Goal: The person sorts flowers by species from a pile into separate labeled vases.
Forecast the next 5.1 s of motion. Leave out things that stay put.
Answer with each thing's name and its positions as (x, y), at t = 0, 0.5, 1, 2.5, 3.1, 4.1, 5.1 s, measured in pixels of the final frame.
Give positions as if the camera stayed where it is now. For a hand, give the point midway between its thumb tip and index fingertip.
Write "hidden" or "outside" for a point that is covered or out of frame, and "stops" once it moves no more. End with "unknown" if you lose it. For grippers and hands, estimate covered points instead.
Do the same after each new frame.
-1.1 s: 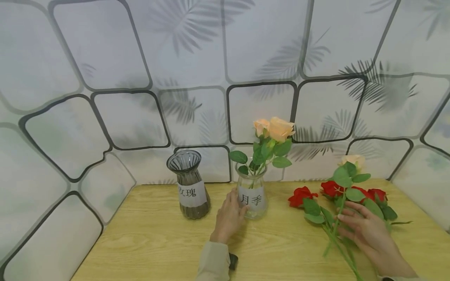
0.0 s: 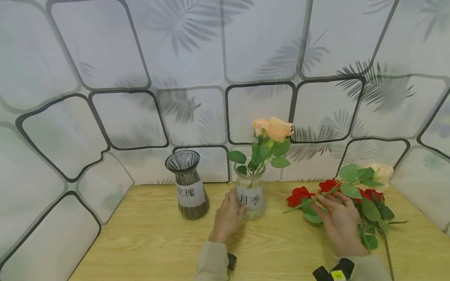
peach rose: (348, 183) (338, 183) (335, 177) (325, 150) (303, 139) (292, 151) (283, 156)
left hand: (241, 196) (241, 196) (240, 197) (240, 197) (241, 197) (241, 196) (210, 205)
right hand: (328, 192) (311, 189) (306, 182) (287, 160) (269, 159) (268, 166) (285, 186)

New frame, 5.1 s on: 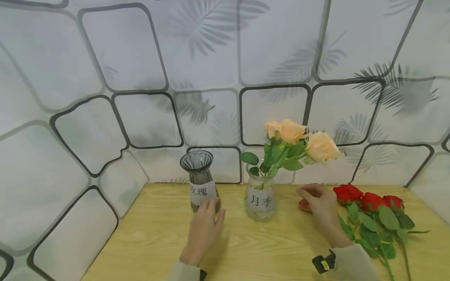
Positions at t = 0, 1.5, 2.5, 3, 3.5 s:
left hand: (222, 204) (195, 196) (199, 197) stops
right hand: (298, 189) (356, 216) (355, 227) (354, 236) (351, 238)

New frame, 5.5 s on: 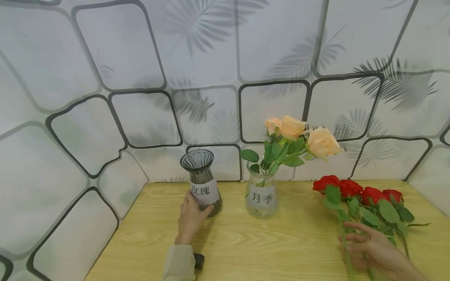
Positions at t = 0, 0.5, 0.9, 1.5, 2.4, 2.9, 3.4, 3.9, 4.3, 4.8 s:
red rose: (339, 214) (344, 210) (348, 210) (344, 205) (327, 190) (322, 187) (324, 192) (315, 191) (308, 189) (305, 185)
right hand: (343, 232) (338, 222) (340, 218) (334, 210) (316, 198) (305, 192) (301, 194) (295, 192) (286, 190) (278, 186)

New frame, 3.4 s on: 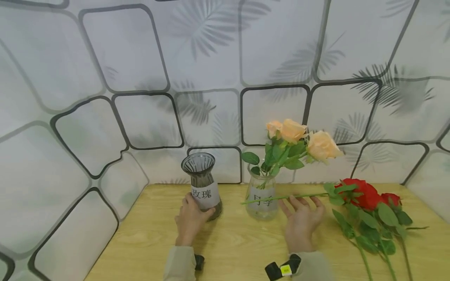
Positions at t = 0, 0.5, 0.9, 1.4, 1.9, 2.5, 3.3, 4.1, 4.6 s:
red rose: (323, 194) (315, 194) (308, 191) (305, 187) (307, 186) (305, 180) (289, 153) (265, 142) (250, 128)
right hand: (301, 196) (295, 195) (286, 192) (279, 188) (277, 184) (271, 175) (255, 155) (239, 150) (227, 146)

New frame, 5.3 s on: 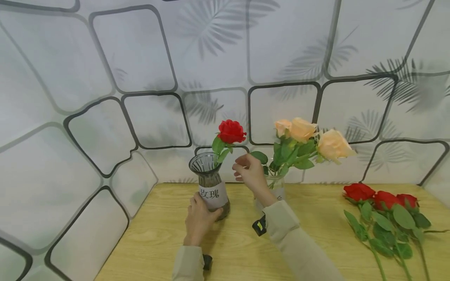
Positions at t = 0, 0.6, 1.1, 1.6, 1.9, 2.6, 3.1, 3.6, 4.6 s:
right hand: (234, 163) (240, 179) (251, 189) (267, 196) (276, 198) (310, 202) (334, 206) (355, 215) (375, 235)

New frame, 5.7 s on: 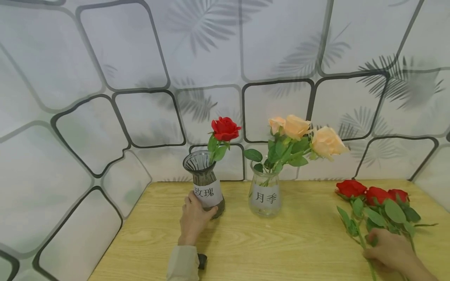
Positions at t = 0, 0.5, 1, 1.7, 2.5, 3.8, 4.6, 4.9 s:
red rose: hidden hidden hidden (356, 218) (356, 212) (362, 199) (351, 191) (349, 189)

